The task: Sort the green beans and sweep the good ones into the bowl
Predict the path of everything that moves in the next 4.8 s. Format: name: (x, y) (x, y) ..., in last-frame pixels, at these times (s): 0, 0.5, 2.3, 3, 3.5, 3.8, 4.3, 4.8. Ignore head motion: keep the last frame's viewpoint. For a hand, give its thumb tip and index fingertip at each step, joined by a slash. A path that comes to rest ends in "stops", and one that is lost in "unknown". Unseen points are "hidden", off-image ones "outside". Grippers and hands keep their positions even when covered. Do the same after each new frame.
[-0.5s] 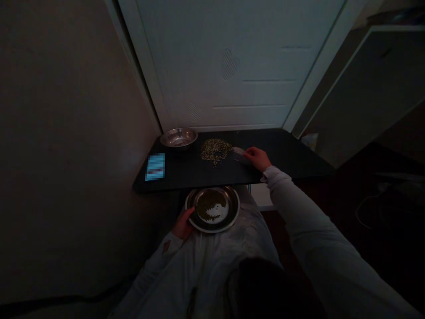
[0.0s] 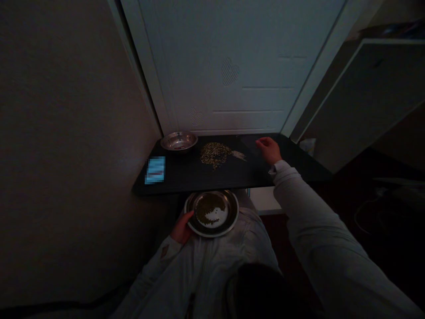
clear plastic scraper: (250, 144) (224, 154) (220, 165) (222, 165) (222, 164) (223, 164) (225, 163) (221, 167)
right hand: (255, 142)/(256, 142) (229, 158)/(227, 153) (225, 165)/(222, 160) (230, 164)/(225, 160) (230, 164)/(226, 160) (230, 163)/(226, 160) (231, 164)/(228, 160) (229, 166)/(225, 163)

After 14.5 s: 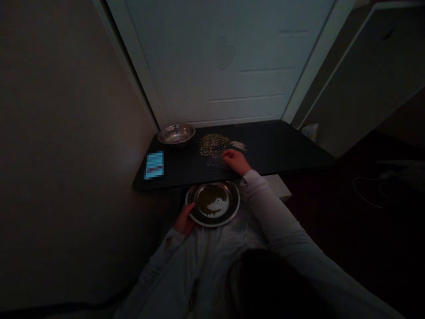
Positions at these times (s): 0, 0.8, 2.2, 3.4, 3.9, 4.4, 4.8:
clear plastic scraper: (216, 161) (219, 166) (212, 161) (242, 149) (228, 157) (219, 169) (218, 171)
right hand: (225, 159)/(222, 158) (225, 158)/(223, 160) (221, 161)/(220, 160) (247, 147)/(246, 146) (235, 158)/(235, 157) (225, 167)/(224, 166) (224, 169)/(222, 168)

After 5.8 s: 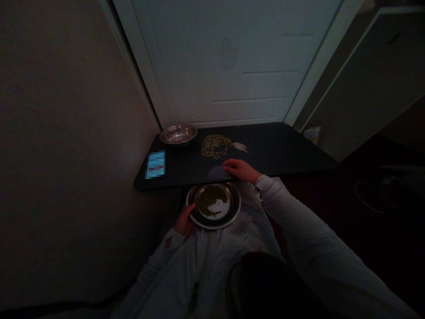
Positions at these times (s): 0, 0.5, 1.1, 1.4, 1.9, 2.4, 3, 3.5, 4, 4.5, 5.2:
clear plastic scraper: (217, 172) (212, 170) (213, 172) (218, 158) (211, 158) (207, 173) (230, 150) (223, 152) (219, 155) (222, 156) (222, 158)
right hand: (224, 169)/(222, 169) (220, 169)/(217, 167) (221, 170)/(218, 169) (225, 157)/(222, 156) (219, 157)/(217, 155) (214, 172)/(211, 171) (240, 151)/(237, 147) (230, 151)/(227, 147) (228, 156)/(223, 153) stops

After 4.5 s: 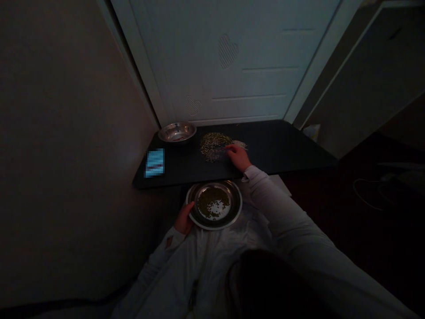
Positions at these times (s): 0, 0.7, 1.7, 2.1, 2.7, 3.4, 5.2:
clear plastic scraper: (220, 153) (220, 155) (218, 160) (218, 158) (217, 157) (213, 168) (211, 153)
left hand: (195, 201)/(198, 202) (194, 201)/(198, 201) (195, 201)/(199, 201) (195, 201)/(199, 200) (195, 201)/(200, 200) (195, 200)/(200, 200) (189, 209)/(191, 205)
right hand: (229, 152)/(224, 150) (229, 153)/(224, 152) (226, 154)/(224, 155) (227, 154)/(224, 154) (226, 157)/(221, 155) (221, 165)/(217, 163) (218, 152)/(216, 150)

